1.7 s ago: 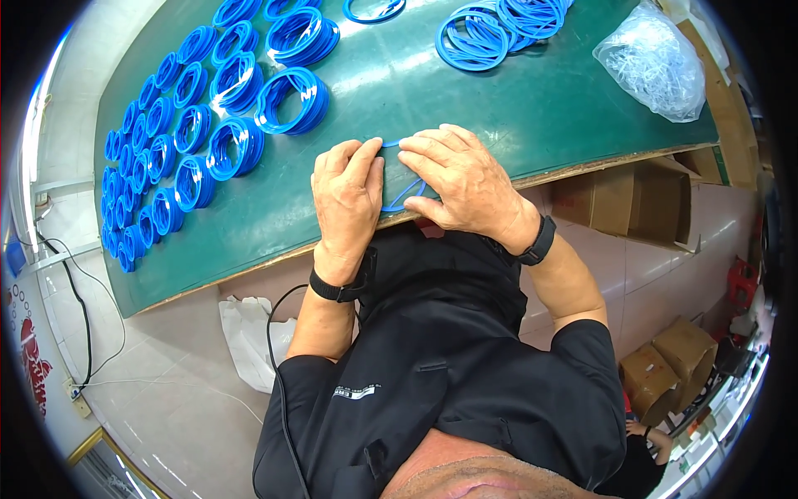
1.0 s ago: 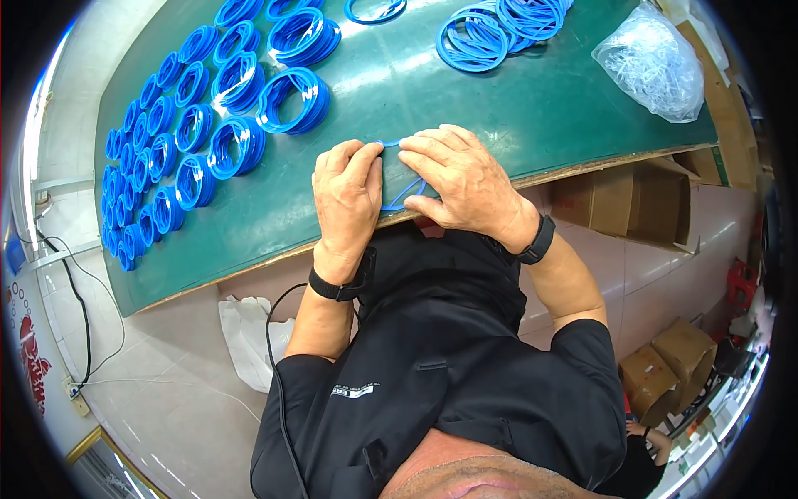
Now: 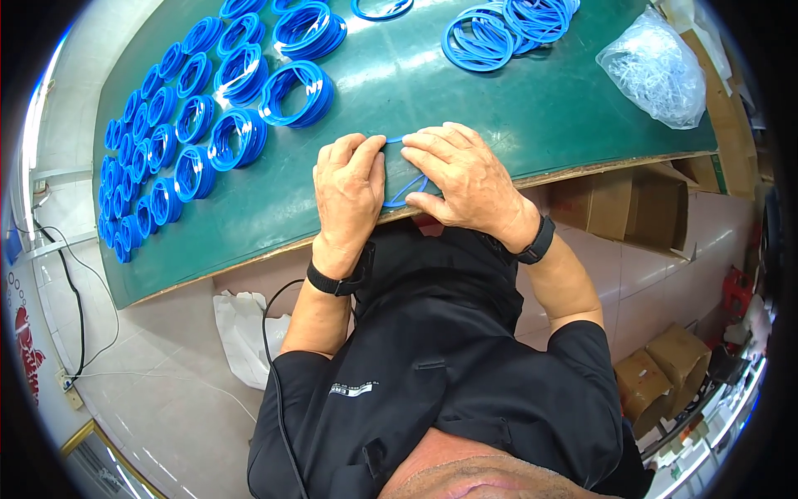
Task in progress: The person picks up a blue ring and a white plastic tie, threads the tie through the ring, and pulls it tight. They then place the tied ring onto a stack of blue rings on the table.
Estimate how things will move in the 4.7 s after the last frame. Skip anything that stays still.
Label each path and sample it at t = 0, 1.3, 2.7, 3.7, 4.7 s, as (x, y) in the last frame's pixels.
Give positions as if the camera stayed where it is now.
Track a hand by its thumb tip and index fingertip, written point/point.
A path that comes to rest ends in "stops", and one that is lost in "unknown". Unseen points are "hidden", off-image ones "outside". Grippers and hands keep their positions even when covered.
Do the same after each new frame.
left hand: (376, 157)/(381, 140) (422, 210)/(394, 156) stops
right hand: (412, 199)/(406, 154) (409, 154)/(397, 141) stops

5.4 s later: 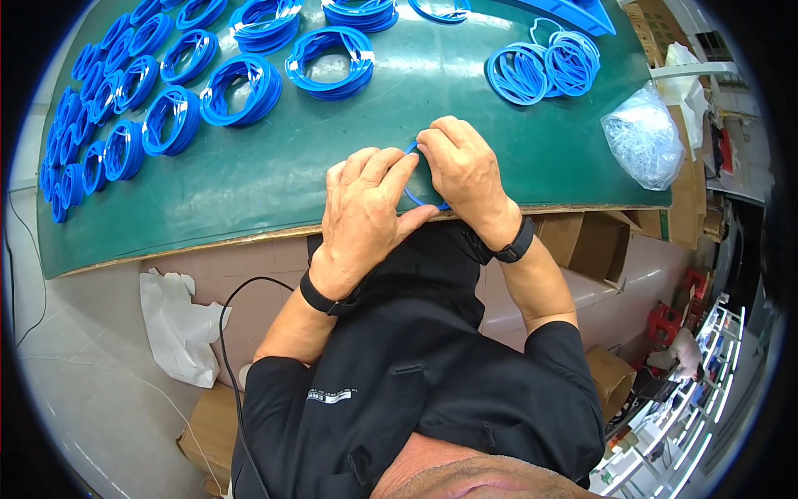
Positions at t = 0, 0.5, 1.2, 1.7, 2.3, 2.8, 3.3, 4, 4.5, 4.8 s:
translucent white plastic strip: hidden hidden hidden hidden (472, 191) (477, 200) (481, 213) (492, 220) (500, 225) (555, 201)
left hand: (424, 211)/(415, 161) (423, 210)/(412, 154) (421, 207)/(413, 149) (417, 208)/(407, 150) (411, 206)/(402, 145) (403, 204)/(397, 145) (410, 203)/(401, 146) (411, 201)/(401, 146) (413, 196)/(402, 145) (409, 194)/(402, 147)
right hand: (423, 148)/(424, 141) (426, 146)/(424, 142) (430, 155)/(429, 151) (447, 164)/(451, 163) (485, 195)/(492, 196) (499, 219)/(503, 220) (512, 242)/(515, 245) (531, 260)/(530, 261) (542, 267)/(541, 266) (590, 229)/(584, 233)

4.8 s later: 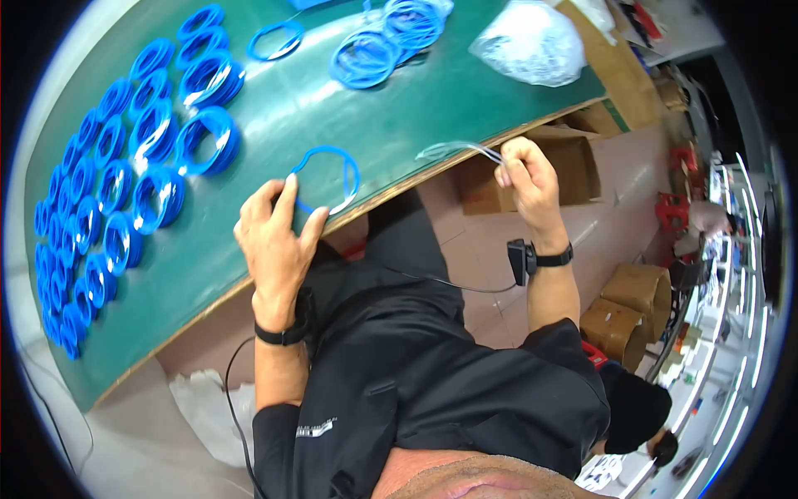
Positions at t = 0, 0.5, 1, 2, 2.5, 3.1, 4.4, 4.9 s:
blue rubber ring: (324, 181) (324, 182) (324, 184) (341, 192) (318, 126) (265, 42) (274, 39) (271, 38)
translucent white plastic strip: (459, 150) (541, 69) hidden hidden hidden hidden hidden hidden
left hand: (321, 215)/(292, 179) (317, 218)/(288, 182) (318, 220)/(289, 183) (328, 217)/(299, 186) (325, 214)/(297, 188) (331, 214)/(302, 188) (331, 216)/(304, 189) (312, 211)/(303, 199)
right hand: (508, 157)/(506, 163) (564, 58)/(559, 63) (542, 58)/(541, 50) (368, 226)/(359, 214) (350, 131)/(346, 125) (277, 33)/(278, 30) (281, 56)/(284, 53) (355, 72)/(354, 57)

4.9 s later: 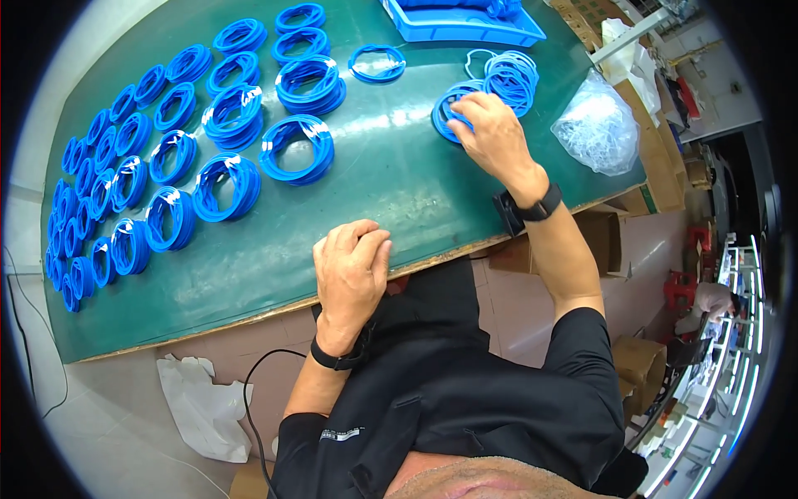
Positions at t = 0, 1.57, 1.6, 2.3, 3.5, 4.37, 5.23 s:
blue rubber ring: (459, 115) (434, 179) (428, 184) (404, 224) (400, 228) stops
left hand: (387, 247)/(382, 233) (384, 247)/(374, 239) (384, 247)/(375, 237) (391, 254)/(377, 221) (405, 271)/(387, 216) (411, 259)/(388, 210) (415, 260)/(390, 209)
right hand: (449, 124)/(452, 109) (445, 210)/(445, 205) (441, 216)/(442, 212) (416, 235)/(416, 206) (409, 209)/(403, 194) stops

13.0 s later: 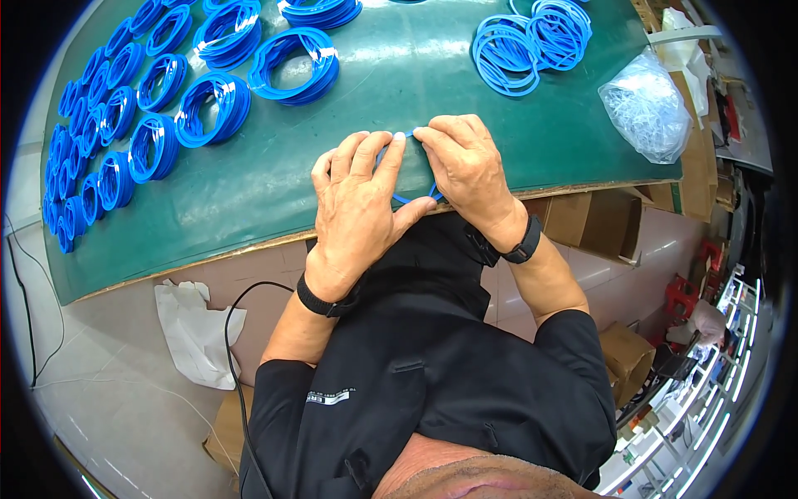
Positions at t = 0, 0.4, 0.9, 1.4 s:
right hand: (430, 145)/(420, 131) (430, 145)/(419, 129) (429, 181)/(432, 149) (404, 215)/(420, 156)

